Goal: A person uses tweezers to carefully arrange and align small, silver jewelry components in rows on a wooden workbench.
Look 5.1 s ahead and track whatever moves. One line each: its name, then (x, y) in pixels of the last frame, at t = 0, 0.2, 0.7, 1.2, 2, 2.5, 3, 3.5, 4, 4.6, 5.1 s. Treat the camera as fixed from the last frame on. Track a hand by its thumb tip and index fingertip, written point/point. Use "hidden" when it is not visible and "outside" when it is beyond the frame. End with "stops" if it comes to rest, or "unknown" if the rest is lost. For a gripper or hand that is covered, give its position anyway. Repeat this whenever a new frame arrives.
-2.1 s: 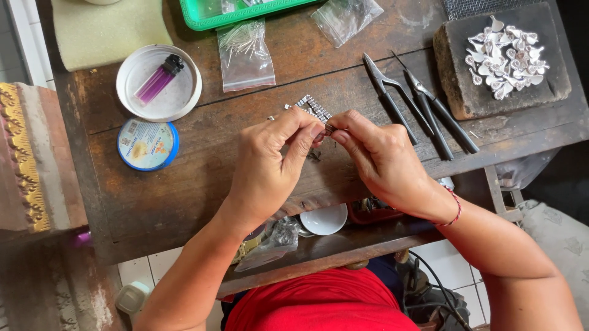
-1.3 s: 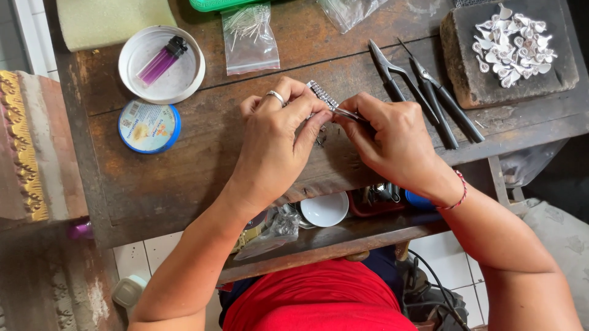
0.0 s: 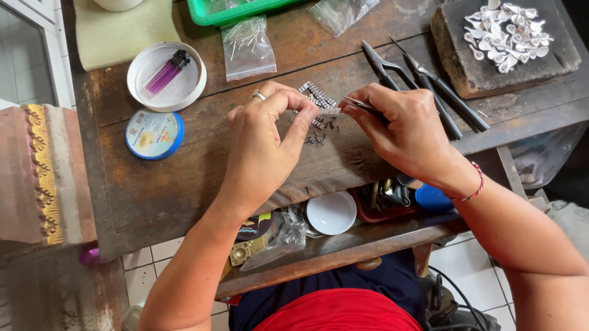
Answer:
metal tweezers: (366, 108) (372, 105) (343, 114) (345, 117) (369, 117) (356, 137) (338, 156) (357, 127) (356, 134) (373, 117) (345, 113)
small ribbed silver strip: (328, 111) (335, 115) (319, 106) (328, 114) (336, 110) (332, 118) (323, 125) (331, 119) (330, 119) (336, 115) (324, 106)
left hand: (314, 111)/(314, 118) (322, 110)/(320, 114) (314, 105)/(314, 116) (325, 109)/(319, 117) (329, 116)/(328, 114) (321, 115)/(327, 117) (314, 126)/(320, 127) (329, 123)/(325, 124) (321, 120)/(325, 121) (330, 117)/(333, 116) (320, 104)/(326, 110)
right hand: (344, 110)/(348, 107) (351, 108)/(349, 116) (344, 123)/(327, 102) (346, 126)/(331, 110) (347, 113)/(361, 126) (351, 126)/(348, 128) (338, 134)/(343, 134) (344, 125)/(350, 132) (351, 126)/(346, 130) (343, 122)/(348, 130) (347, 122)/(333, 100)

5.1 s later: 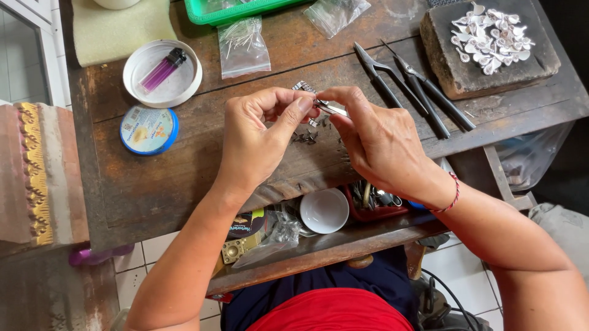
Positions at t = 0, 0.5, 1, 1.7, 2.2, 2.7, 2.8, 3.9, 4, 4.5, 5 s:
metal tweezers: (336, 109) (335, 109) (353, 109) (357, 113) (354, 118) (339, 139) (343, 129) (353, 112) (367, 126) (352, 121) (343, 103)
small ribbed silver strip: (316, 101) (320, 104) (321, 101) (328, 113) (322, 109) (316, 114) (318, 113) (242, 91) (242, 103) (248, 93) (255, 96)
left hand: (311, 98)/(318, 105) (314, 104)/(317, 106) (312, 103)/(315, 100) (325, 109)/(321, 109) (319, 109)/(319, 109) (308, 115)/(315, 109) (305, 112)/(310, 108) (238, 100)/(239, 104) (238, 115)/(239, 116) (248, 113)/(244, 104) (252, 119)/(250, 108)
right hand: (338, 118)/(325, 96) (342, 115)/(328, 99) (335, 112)/(345, 123) (335, 111)/(345, 117) (343, 112)/(345, 113) (335, 120)/(344, 124) (340, 117)/(342, 117) (342, 116)/(344, 112) (351, 137)/(362, 126) (336, 123)/(349, 119) (355, 98)/(340, 96)

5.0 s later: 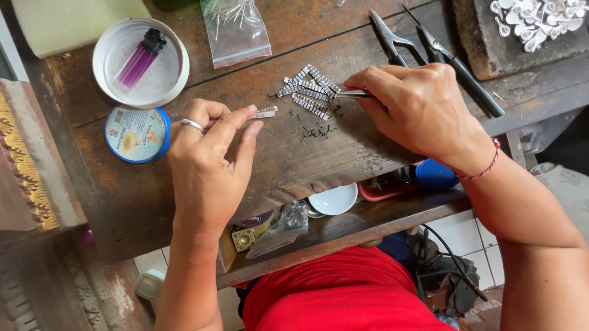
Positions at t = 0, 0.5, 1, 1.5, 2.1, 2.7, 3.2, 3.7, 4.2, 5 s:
metal tweezers: (357, 94) (360, 86) (398, 75) (382, 94) (350, 94) (354, 93) (344, 108) (347, 110) (349, 112) (360, 103)
small ribbed silver strip: (263, 113) (231, 139) stops
small ribbed silver strip: (325, 80) (328, 80) (346, 76) (322, 87) (314, 88) (315, 92) (321, 103) (327, 106) (328, 108) (328, 102)
left hand: (257, 123)/(254, 110) (250, 119)/(246, 117) (320, 93)/(322, 81) (308, 90)/(306, 97) (307, 92)/(300, 102) (299, 93)/(290, 105) (317, 108)/(313, 114) (320, 109)/(323, 113) (324, 111)/(319, 121) (319, 96)/(320, 103)
right hand: (371, 87)/(354, 86) (354, 86)/(359, 83) (372, 79)/(368, 92) (368, 105)/(353, 70) (365, 103)/(335, 84) (365, 104)/(339, 78) (355, 114)/(335, 100) (351, 117)/(338, 102) (351, 120)/(346, 110) (352, 111)/(348, 96)

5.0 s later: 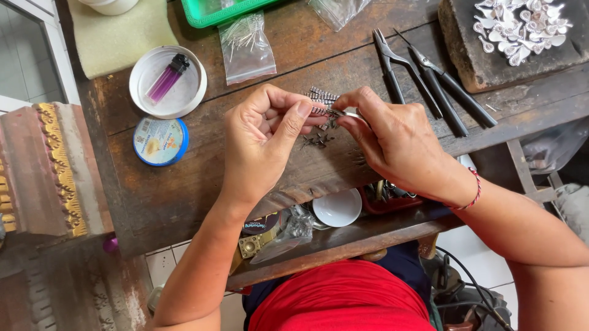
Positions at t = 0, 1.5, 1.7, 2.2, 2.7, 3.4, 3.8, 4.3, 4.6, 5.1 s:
metal tweezers: (352, 113) (352, 116) (349, 115) (336, 120) (337, 114) (342, 114) (345, 113) (339, 114) (340, 113) (357, 119)
left hand: (308, 103)/(311, 110) (315, 111)/(326, 110) (313, 107)/(320, 107) (318, 113)/(323, 114) (319, 112)/(321, 115) (283, 94)/(273, 53) outside outside outside (333, 119)/(317, 115)
right hand: (344, 120)/(340, 107) (347, 123)/(348, 116) (346, 123)/(337, 100) (347, 126)/(331, 113) (350, 118)/(335, 111) (347, 116)/(346, 112) (348, 120)/(347, 113) (349, 118)/(346, 114) (348, 118)/(347, 113) (353, 119)/(351, 113)

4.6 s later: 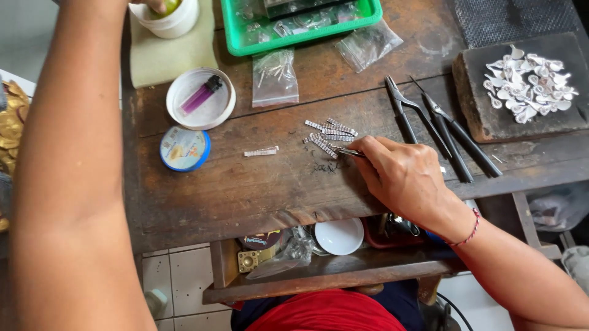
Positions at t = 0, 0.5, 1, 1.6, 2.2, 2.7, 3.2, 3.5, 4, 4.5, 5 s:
metal tweezers: (350, 152) (364, 160) (364, 169) (362, 157) (343, 168) (342, 165) (346, 165) (345, 167) stops
small ribbed silver strip: (331, 147) (339, 156) (338, 167) (333, 163) (334, 170) (335, 165) (335, 164) (340, 166) (342, 166) (347, 170) (346, 172)
left hand: (210, 4)/(171, 13) (341, 158)/(327, 152) (325, 163)/(321, 172) (323, 163)/(317, 176) (327, 167)/(327, 176) (327, 164)/(325, 173) (328, 162)/(328, 172) (334, 165)/(333, 174) (336, 164)/(332, 172) (341, 165)/(336, 172) (340, 167)/(338, 175)
right hand: (357, 157)/(356, 152) (361, 159)/(360, 154) (356, 170)/(355, 165) (355, 166)/(349, 143) (347, 173)/(345, 167) (356, 169)/(339, 157) (354, 172)/(341, 158) (356, 173)/(346, 164) (354, 175)/(345, 162) (357, 174)/(347, 164) (353, 175)/(349, 170)

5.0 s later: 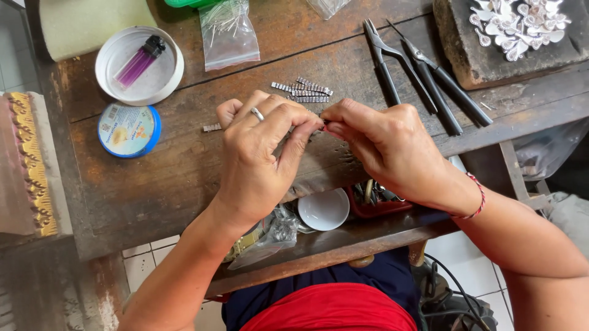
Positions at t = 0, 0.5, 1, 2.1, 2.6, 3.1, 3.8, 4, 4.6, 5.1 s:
metal tweezers: (326, 123) (328, 118) (351, 118) (337, 119) (356, 104) (326, 110) (327, 113) (326, 117) (346, 96) (335, 95)
small ribbed silver strip: (323, 124) (323, 118) (315, 113) (309, 119) (309, 115) (296, 118) (315, 116) (319, 120) (204, 101) (226, 130)
left hand: (316, 118)/(314, 129) (318, 116)/(311, 127) (308, 112)/(312, 100) (313, 121)/(308, 117) (307, 116)/(307, 121) (299, 116)/(296, 131) (304, 119)/(307, 123) (307, 107)/(303, 128) (195, 111)/(195, 101) (234, 135)/(231, 118)
right hand: (332, 128)/(327, 123) (335, 120)/(325, 127) (332, 119)/(342, 119) (334, 117)/(333, 115) (332, 116)/(333, 88) (339, 111)/(315, 100) (342, 113)/(328, 109) (349, 119)/(329, 110) (336, 98)/(341, 87) (338, 96)/(334, 89)

